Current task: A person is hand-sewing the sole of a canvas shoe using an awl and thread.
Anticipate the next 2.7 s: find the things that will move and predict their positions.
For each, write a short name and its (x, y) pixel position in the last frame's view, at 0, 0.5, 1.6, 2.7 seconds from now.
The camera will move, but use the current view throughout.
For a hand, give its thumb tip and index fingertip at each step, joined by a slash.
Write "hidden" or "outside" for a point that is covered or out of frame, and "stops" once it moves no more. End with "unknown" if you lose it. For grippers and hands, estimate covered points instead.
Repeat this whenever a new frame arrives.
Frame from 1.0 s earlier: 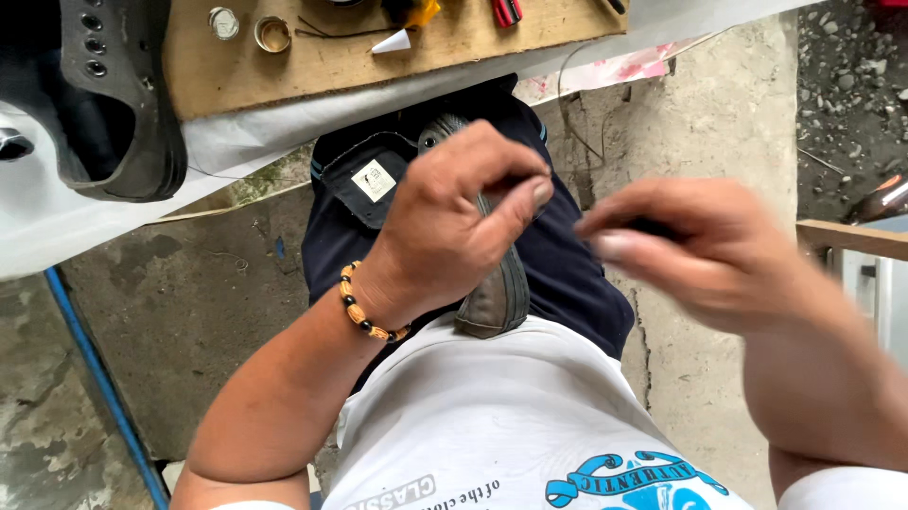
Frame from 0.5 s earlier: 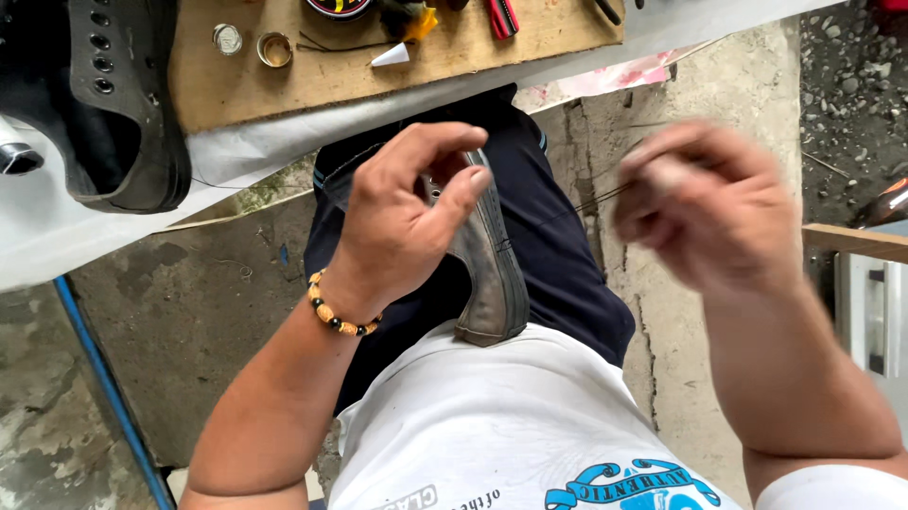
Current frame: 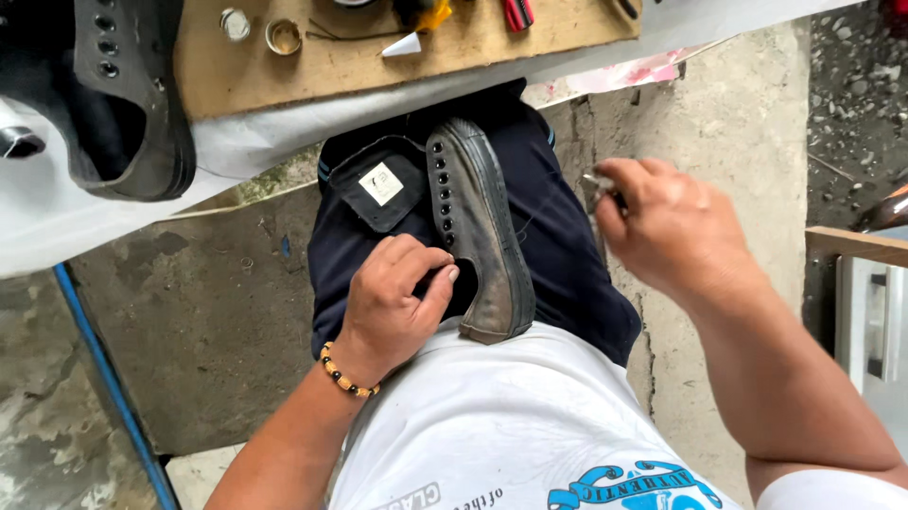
sewing awl with dark handle: (610, 191) (575, 242) (535, 256) (560, 254)
thin black thread: (531, 224) (527, 222) (502, 267) (541, 251)
left hand: (450, 267)/(448, 263) (454, 270)/(447, 267) (423, 259)/(394, 256) (354, 251)/(348, 256)
right hand: (600, 198)/(603, 170) (538, 250)/(533, 251) (492, 269)/(530, 247) (523, 266)/(528, 256)

